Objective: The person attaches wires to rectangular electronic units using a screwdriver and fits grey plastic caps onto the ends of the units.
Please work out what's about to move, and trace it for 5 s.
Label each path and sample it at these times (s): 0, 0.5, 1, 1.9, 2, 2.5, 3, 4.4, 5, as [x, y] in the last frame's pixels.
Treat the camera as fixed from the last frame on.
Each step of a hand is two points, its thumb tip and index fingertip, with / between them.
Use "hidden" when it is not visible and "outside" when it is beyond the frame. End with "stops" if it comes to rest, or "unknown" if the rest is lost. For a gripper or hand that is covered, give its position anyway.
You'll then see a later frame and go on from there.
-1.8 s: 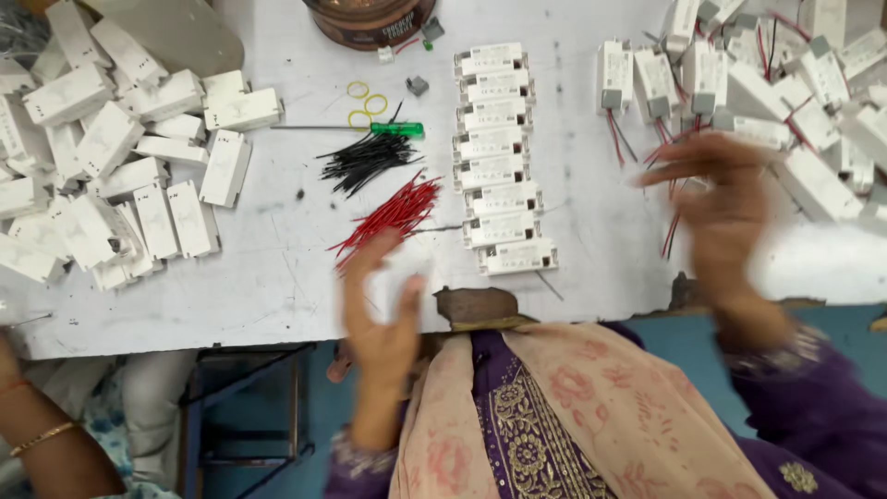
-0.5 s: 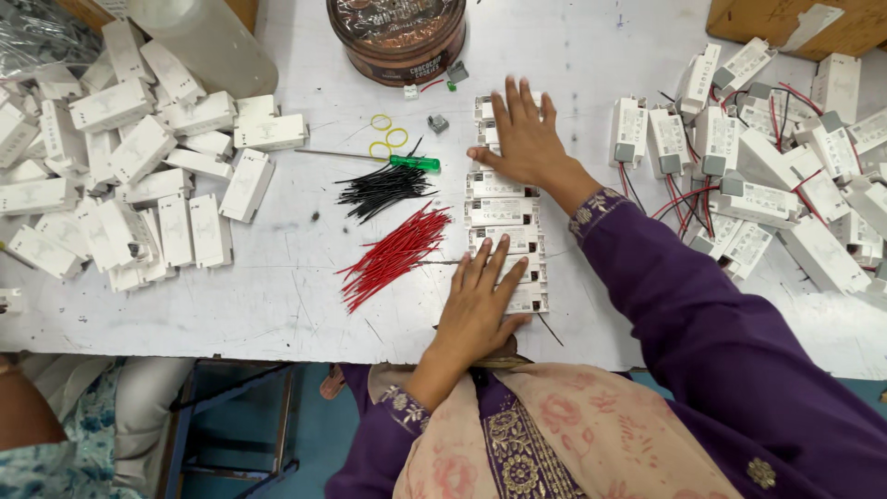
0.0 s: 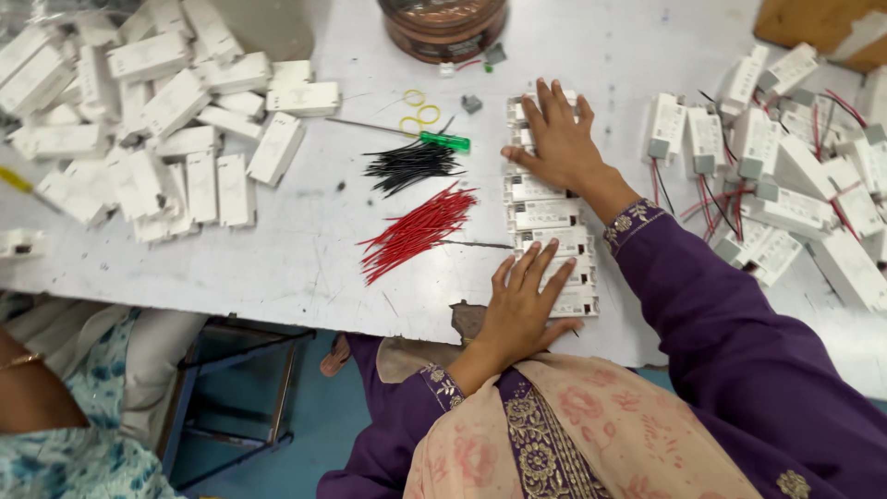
green-handled screwdriver: [421, 136] [423, 136] [533, 117] [648, 247] [651, 251] [655, 239] [637, 244] [669, 168] [622, 271]
bunch of black wires: [412, 164] [412, 164] [412, 164] [412, 164] [412, 164] [422, 148] [421, 151] [447, 194] [481, 277]
white rectangular electronic unit: [560, 302] [525, 288] stops
white rectangular electronic unit: [557, 272] [523, 260] stops
white rectangular electronic unit: [553, 243] [519, 232] stops
white rectangular electronic unit: [545, 213] [529, 210] [510, 205] stops
white rectangular electronic unit: [541, 186] [525, 183] [504, 179] stops
white rectangular electronic unit: [541, 161] [503, 153] stops
white rectangular electronic unit: [545, 134] [501, 130] stops
white rectangular electronic unit: [543, 108] [508, 107] stops
left hand: [580, 324]/[571, 263] [500, 318]/[488, 291] [480, 317]/[467, 285] [504, 257]/[503, 253] [468, 230]/[464, 216] [417, 168]/[411, 136] [416, 151]/[410, 140] [460, 195]/[469, 206] [486, 288]/[478, 278]
right hand: [502, 149]/[523, 94] [427, 144]/[434, 136] [540, 134]/[544, 111] [578, 249]/[565, 252] [585, 244]/[568, 246] [590, 245]/[584, 254] [574, 244]/[567, 250] [650, 173]/[623, 177] [566, 271]/[558, 275]

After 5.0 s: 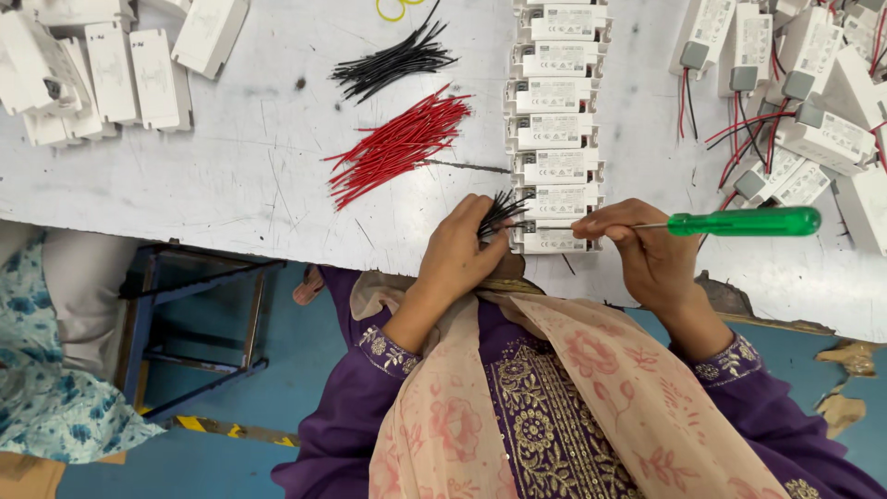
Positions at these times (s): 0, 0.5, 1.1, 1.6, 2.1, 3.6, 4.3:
green-handled screwdriver: [671, 225] [646, 228] [626, 272] [625, 318] [628, 308] [646, 237] [633, 261]
bunch of black wires: [496, 216] [495, 222] [501, 228] [508, 237] [511, 234] [509, 200] [511, 200]
left hand: [503, 232]/[494, 219] [503, 238]/[496, 225] [508, 241]/[498, 228] [515, 252]/[502, 238] [518, 249]/[510, 233] [513, 213]/[512, 197] [515, 217]/[513, 203]
right hand: [610, 223]/[596, 225] [592, 226]/[582, 229] [567, 254]/[568, 249] [563, 290]/[566, 277] [573, 280]/[567, 272] [588, 213]/[581, 223] [570, 232]/[573, 231]

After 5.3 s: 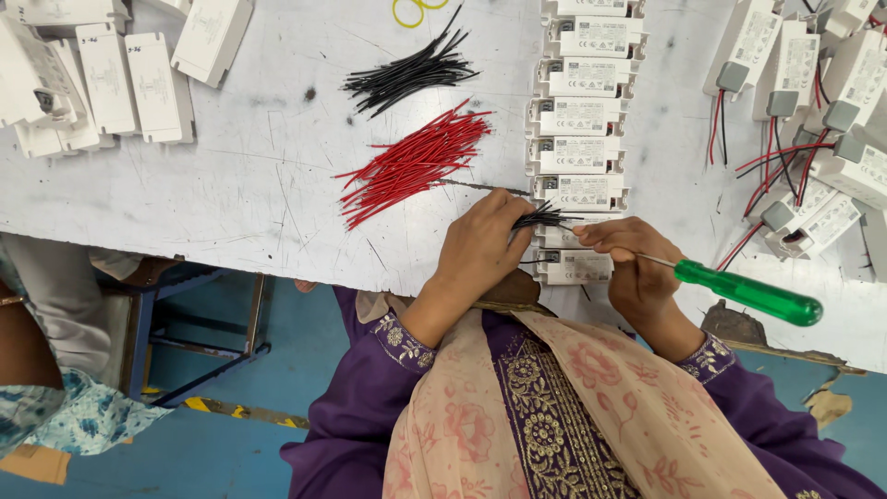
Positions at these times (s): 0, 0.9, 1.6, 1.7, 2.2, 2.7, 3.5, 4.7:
green-handled screwdriver: [678, 269] [656, 293] [706, 216] [701, 210] [737, 135] [773, 125] [678, 192] [653, 245]
bunch of black wires: [534, 218] [532, 217] [497, 173] [500, 169] [521, 168] [501, 169] [505, 187] [522, 195]
left hand: [529, 227]/[528, 214] [528, 227]/[529, 210] [502, 181]/[494, 177] [504, 178]/[495, 173] [534, 176]/[518, 176] [512, 178]/[504, 160] [511, 198]/[507, 188] [524, 207]/[515, 195]
right hand: [613, 239]/[601, 243] [587, 249]/[587, 250] [632, 196]/[610, 202] [630, 190]/[607, 199] [678, 106]/[645, 102] [676, 129]/[640, 135] [606, 176]/[598, 188] [585, 210]/[591, 213]

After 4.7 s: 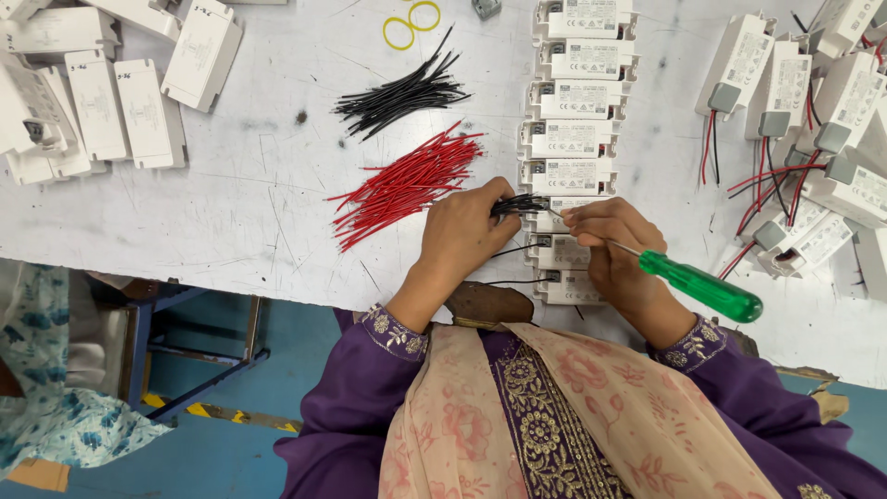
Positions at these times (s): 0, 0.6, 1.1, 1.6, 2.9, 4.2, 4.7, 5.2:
green-handled screwdriver: [643, 259] [702, 212] [674, 171] [636, 189] [691, 106] [647, 145] [639, 146] [733, 77]
bunch of black wires: [513, 205] [487, 182] [507, 154] [508, 154] [510, 102] [516, 113] [519, 109] [525, 52]
left hand: [515, 217]/[506, 205] [494, 187]/[487, 193] [516, 163]/[505, 158] [514, 162]/[505, 158] [511, 110]/[501, 104] [522, 125]/[508, 118] [526, 123]/[511, 115] [530, 67]/[514, 63]
right hand: [575, 223]/[582, 225] [617, 191]/[600, 201] [600, 155]/[589, 168] [581, 164]/[575, 173] [612, 102]/[595, 114] [586, 124]/[579, 137] [579, 121]/[576, 131] [646, 72]/[622, 86]

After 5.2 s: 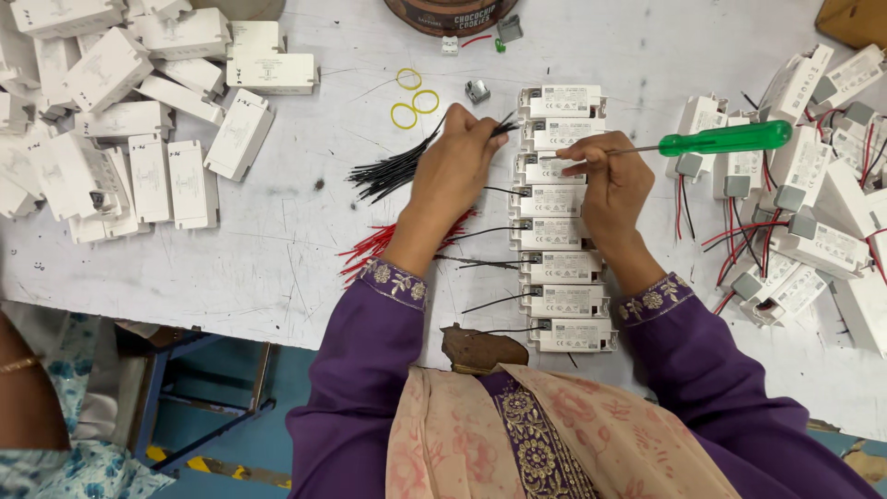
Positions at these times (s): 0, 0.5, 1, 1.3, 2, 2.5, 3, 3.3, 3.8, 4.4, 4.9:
green-handled screwdriver: [661, 146] [646, 152] [638, 152] [634, 151] [628, 153] [616, 164] [612, 181] [606, 181] [713, 113] [669, 93] [653, 113]
bunch of black wires: [499, 130] [508, 138] [504, 149] [505, 146] [509, 147] [511, 151] [518, 152] [523, 149] [496, 115] [522, 121] [518, 121]
left hand: [503, 141]/[491, 139] [512, 143]/[502, 146] [513, 159]/[503, 151] [516, 151]/[504, 148] [514, 159]/[505, 154] [514, 162]/[504, 156] [515, 162]/[504, 156] [520, 165]/[508, 155] [497, 122]/[490, 135] [522, 134]/[514, 124] [518, 128]/[510, 123]
right hand: [592, 143]/[577, 154] [580, 146]/[565, 153] [575, 146]/[562, 152] [572, 148]/[561, 153] [568, 147]/[559, 153] [562, 151]/[557, 161] [557, 157]/[552, 164] [559, 157]/[551, 162] [623, 110]/[599, 119] [597, 104]/[583, 116] [589, 109]/[576, 120]

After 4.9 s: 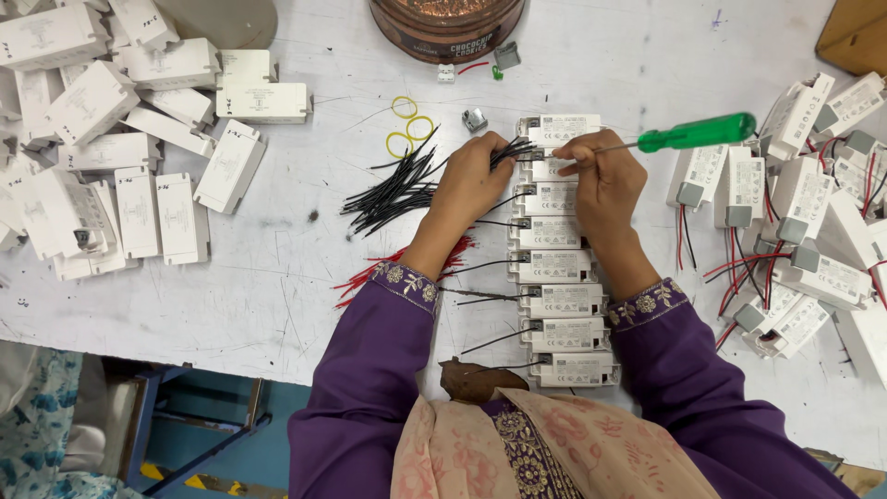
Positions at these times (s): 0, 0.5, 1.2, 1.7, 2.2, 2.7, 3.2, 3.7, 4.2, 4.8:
green-handled screwdriver: [639, 143] [641, 154] [654, 150] [653, 91] [643, 105] [638, 116] [629, 119] [663, 107] [673, 93] [741, 305]
bunch of black wires: [511, 151] [513, 151] [512, 147] [512, 104] [516, 108] [521, 106] [524, 113] [496, 103] [377, 160] [379, 191]
left hand: [512, 157]/[504, 153] [513, 160]/[505, 154] [522, 157]/[507, 152] [517, 111]/[504, 106] [516, 118]/[507, 111] [519, 118]/[506, 111] [519, 126]/[507, 115] [502, 114]/[490, 115] [377, 161]/[366, 156] [382, 294]/[369, 273]
right hand: [578, 140]/[566, 150] [577, 147]/[565, 156] [583, 144]/[568, 153] [583, 98]/[568, 111] [575, 106]/[561, 116] [567, 107]/[553, 118] [559, 111]/[547, 122] [580, 105]/[560, 116] [585, 101]/[565, 115] [656, 257]/[640, 242]

